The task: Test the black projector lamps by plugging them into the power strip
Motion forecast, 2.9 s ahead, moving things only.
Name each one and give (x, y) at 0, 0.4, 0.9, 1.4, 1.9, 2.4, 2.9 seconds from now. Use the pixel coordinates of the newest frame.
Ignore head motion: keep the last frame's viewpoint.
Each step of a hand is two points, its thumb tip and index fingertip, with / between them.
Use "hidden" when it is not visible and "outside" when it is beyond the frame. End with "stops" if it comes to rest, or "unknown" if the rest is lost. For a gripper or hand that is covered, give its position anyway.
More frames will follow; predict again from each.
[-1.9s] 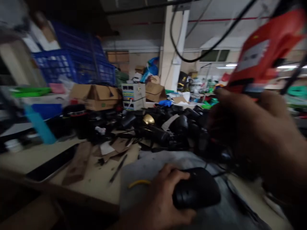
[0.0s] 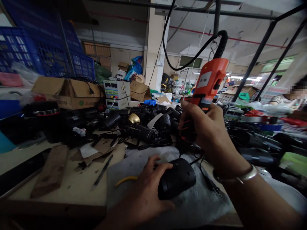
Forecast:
black projector lamp: (176, 179) (177, 188) (174, 188) (178, 189) (178, 190) (179, 190) (181, 191)
orange electric screwdriver: (202, 97) (252, 94) (227, 100) (199, 103) (198, 101) (195, 104) (196, 103)
left hand: (171, 206)/(171, 167) (180, 207)/(172, 176) (168, 182)/(169, 172) (172, 191)/(173, 178) (173, 193)/(174, 179) (175, 197)/(176, 180) (178, 199)/(179, 182)
right hand: (183, 100)/(187, 109) (222, 96)/(221, 112) (199, 104)/(203, 116) (183, 106)/(185, 121) (180, 104)/(184, 122) (178, 110)/(180, 126) (180, 111)/(182, 127)

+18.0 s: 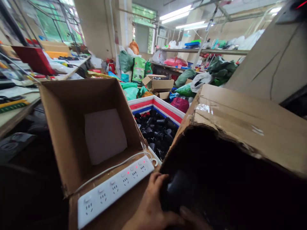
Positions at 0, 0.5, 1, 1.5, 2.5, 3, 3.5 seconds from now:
black projector lamp: (178, 192) (152, 184) (149, 195) (155, 199) (167, 192) (176, 197) (185, 199)
left hand: (181, 227)/(169, 178) (154, 184)/(145, 171) (142, 193)/(136, 177) (154, 210)/(148, 190) (167, 196)/(160, 181) (181, 205)/(174, 185) (188, 200)/(182, 183)

